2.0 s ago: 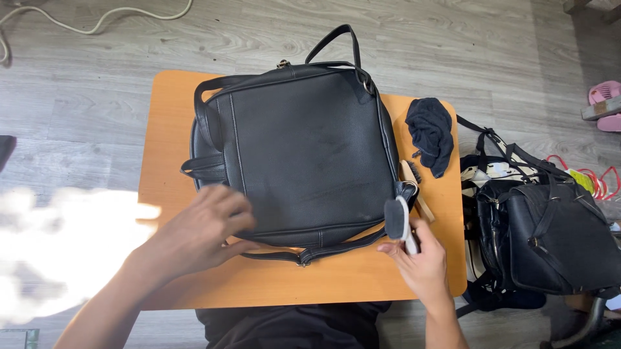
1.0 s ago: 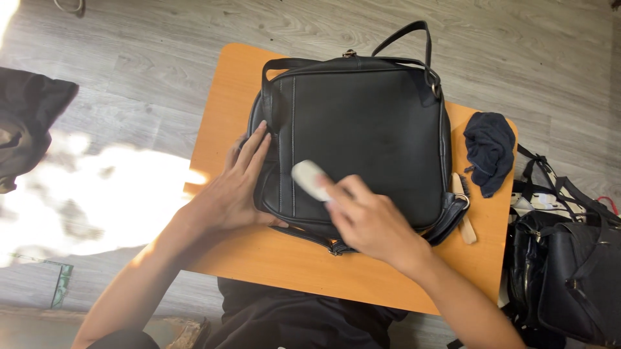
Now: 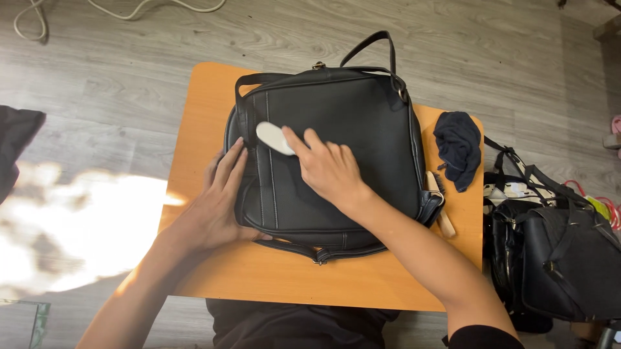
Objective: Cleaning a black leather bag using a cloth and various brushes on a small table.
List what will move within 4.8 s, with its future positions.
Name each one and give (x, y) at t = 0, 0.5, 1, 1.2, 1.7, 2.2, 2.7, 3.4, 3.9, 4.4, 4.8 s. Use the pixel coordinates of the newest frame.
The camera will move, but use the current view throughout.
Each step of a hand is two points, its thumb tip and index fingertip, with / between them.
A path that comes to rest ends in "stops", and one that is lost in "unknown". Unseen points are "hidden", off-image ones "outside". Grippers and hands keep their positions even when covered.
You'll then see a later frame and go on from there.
white and grey plastic brush: (281, 142) (272, 124) (279, 116) (282, 144) (408, 227) (385, 270) (392, 271) stops
dark navy cloth: (457, 147) (457, 147) (457, 147) (457, 147) (457, 147) (457, 147) (455, 141) (286, 181) (266, 169) (260, 104) (270, 217)
right hand: (306, 154)/(282, 130) (295, 140)/(277, 114) (303, 129)/(284, 106) (302, 158)/(281, 133) (416, 236)/(411, 207) (403, 269)/(391, 252) (444, 169)/(468, 123) (301, 194)/(274, 172) (279, 186)/(261, 173) (264, 109)/(255, 99) (289, 227)/(272, 215)

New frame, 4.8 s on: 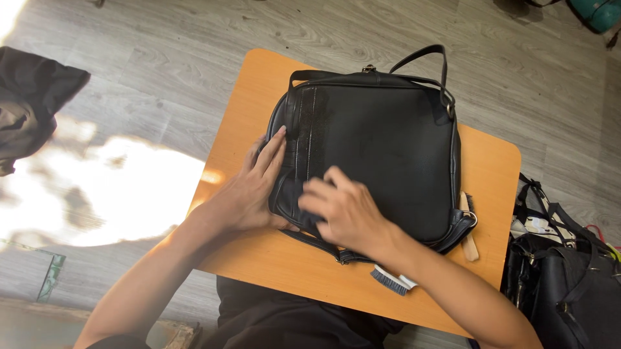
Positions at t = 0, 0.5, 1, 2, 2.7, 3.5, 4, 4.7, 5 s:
black leather backpack: (365, 162) (365, 162) (365, 162) (365, 162) (360, 162) (329, 138) (335, 159) (332, 164) (340, 152)
white and grey plastic brush: (400, 281) (400, 281) (400, 281) (400, 281) (400, 281) (410, 277) (457, 260) (417, 263) (460, 271)
dark navy cloth: (303, 208) (304, 152) (322, 157) (552, 194) (533, 196) stops
left hand: (297, 234)/(285, 142) (299, 235)/(286, 142) (298, 235)/(286, 142) (274, 159)/(268, 147) (371, 124)/(344, 77) (316, 74)/(276, 85) (273, 141)/(232, 173) (346, 127)/(309, 70) (329, 110)/(269, 91)
right hand: (320, 221)/(306, 207) (311, 150)/(308, 150) (328, 155)/(323, 154) (550, 215)/(556, 190) (433, 306)/(452, 282) (431, 286)/(431, 275) (451, 276)/(448, 275) (383, 262)/(391, 276) (424, 255)/(426, 272)

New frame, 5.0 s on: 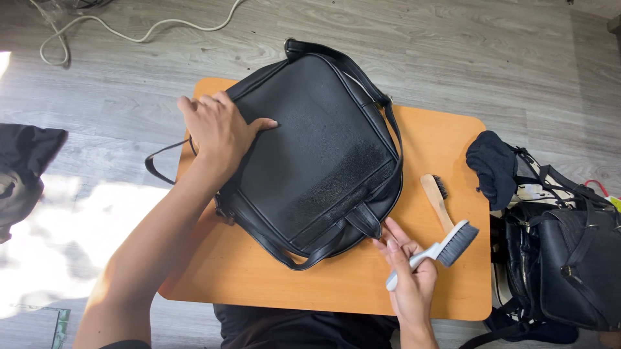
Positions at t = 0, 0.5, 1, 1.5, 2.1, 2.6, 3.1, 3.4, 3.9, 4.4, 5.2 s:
black leather backpack: (303, 158) (294, 152) (282, 147) stops
white and grey plastic brush: (435, 253) (433, 228) (434, 224) (459, 188) (453, 181) (445, 188) stops
left hand: (279, 121)/(217, 115) (231, 132)/(197, 144) (339, 230)/(306, 215) (339, 215)/(342, 203) (296, 177)/(299, 176) (310, 167)/(312, 177) (308, 180)/(322, 155) (309, 179)/(309, 159) (325, 166)/(321, 170) (344, 205)/(353, 160) (337, 197)/(334, 173)
right hand: (392, 244)/(397, 260) (387, 227)/(405, 240) (422, 234)/(438, 228) (460, 200)/(470, 184) (453, 191)/(476, 175) (350, 133)/(362, 130) (306, 170)/(306, 170) (359, 208)/(371, 178) (329, 178)/(328, 159) (340, 183)/(340, 183) (431, 176)/(428, 174)

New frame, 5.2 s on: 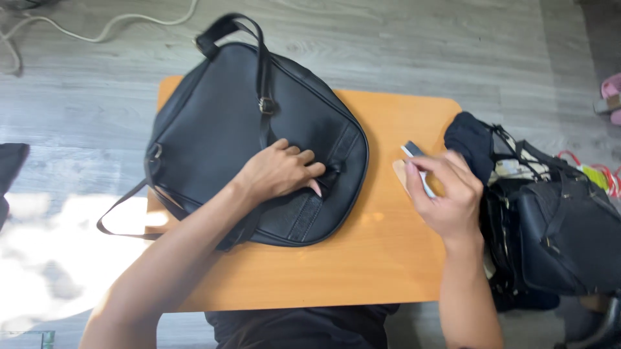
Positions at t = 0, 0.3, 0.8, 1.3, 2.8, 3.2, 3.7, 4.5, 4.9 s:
white and grey plastic brush: (419, 165) (417, 173) (418, 170) (421, 180) stops
small wooden brush: (403, 175) (403, 175) (403, 175) (376, 163) (361, 158) (358, 163) (357, 162) (363, 153) (359, 171)
left hand: (319, 192)/(314, 168) (325, 189)/(311, 172) (323, 178)/(310, 172) stops
right hand: (410, 165)/(406, 163) (408, 200)/(421, 184) (404, 195)/(415, 194) (372, 166)/(384, 172) (363, 166)/(368, 145) (370, 176)/(364, 157) (369, 172)/(358, 157) (377, 165)/(367, 154) (374, 182)/(365, 171)

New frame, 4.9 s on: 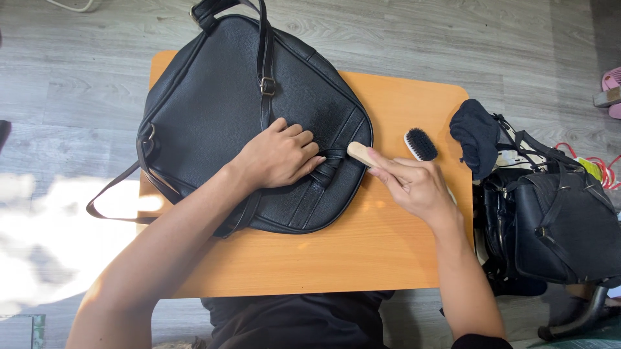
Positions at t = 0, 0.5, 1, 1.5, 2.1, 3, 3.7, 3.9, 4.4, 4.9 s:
small wooden brush: (367, 157) (357, 180) (353, 185) (349, 191) (326, 220) (339, 206) (322, 219) (346, 188) (357, 169) (361, 159)
right hand: (377, 169)/(369, 158) (368, 192)/(354, 178) (366, 197)/(353, 184) (367, 201)/(351, 198) (348, 226)/(328, 216) (365, 224)/(347, 214) (340, 225)/(323, 219) (369, 202)/(358, 197) (377, 179)/(359, 168) (380, 167)/(375, 170)

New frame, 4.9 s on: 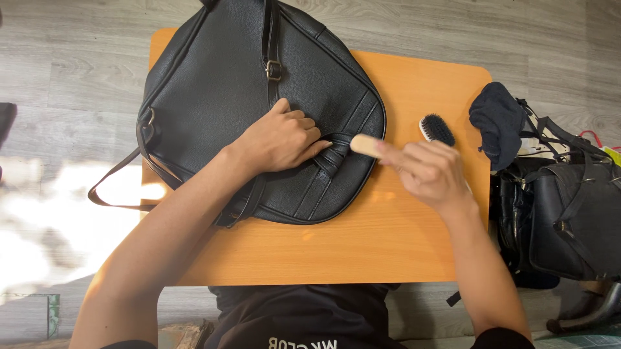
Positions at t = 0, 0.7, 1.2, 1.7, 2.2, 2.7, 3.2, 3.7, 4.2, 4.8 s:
small wooden brush: (372, 147) (344, 206) (365, 167) (363, 170) (346, 195) (370, 155) (376, 113) (365, 121) (369, 110) (364, 116)
left hand: (329, 142)/(309, 143) (329, 144)/(308, 143) (329, 145)/(308, 144) (329, 146)/(308, 143) (330, 144)/(308, 143) (329, 139)/(306, 143) (324, 122)/(303, 130) (325, 123)/(301, 135) stops
right hand: (392, 156)/(386, 159) (361, 210)/(345, 207) (392, 180)/(386, 188) (389, 186)/(375, 186) (369, 194)/(352, 194) (387, 170)/(373, 162) (391, 130)/(378, 113) (376, 137)/(367, 121) (383, 129)/(369, 115) (375, 133)/(364, 117)

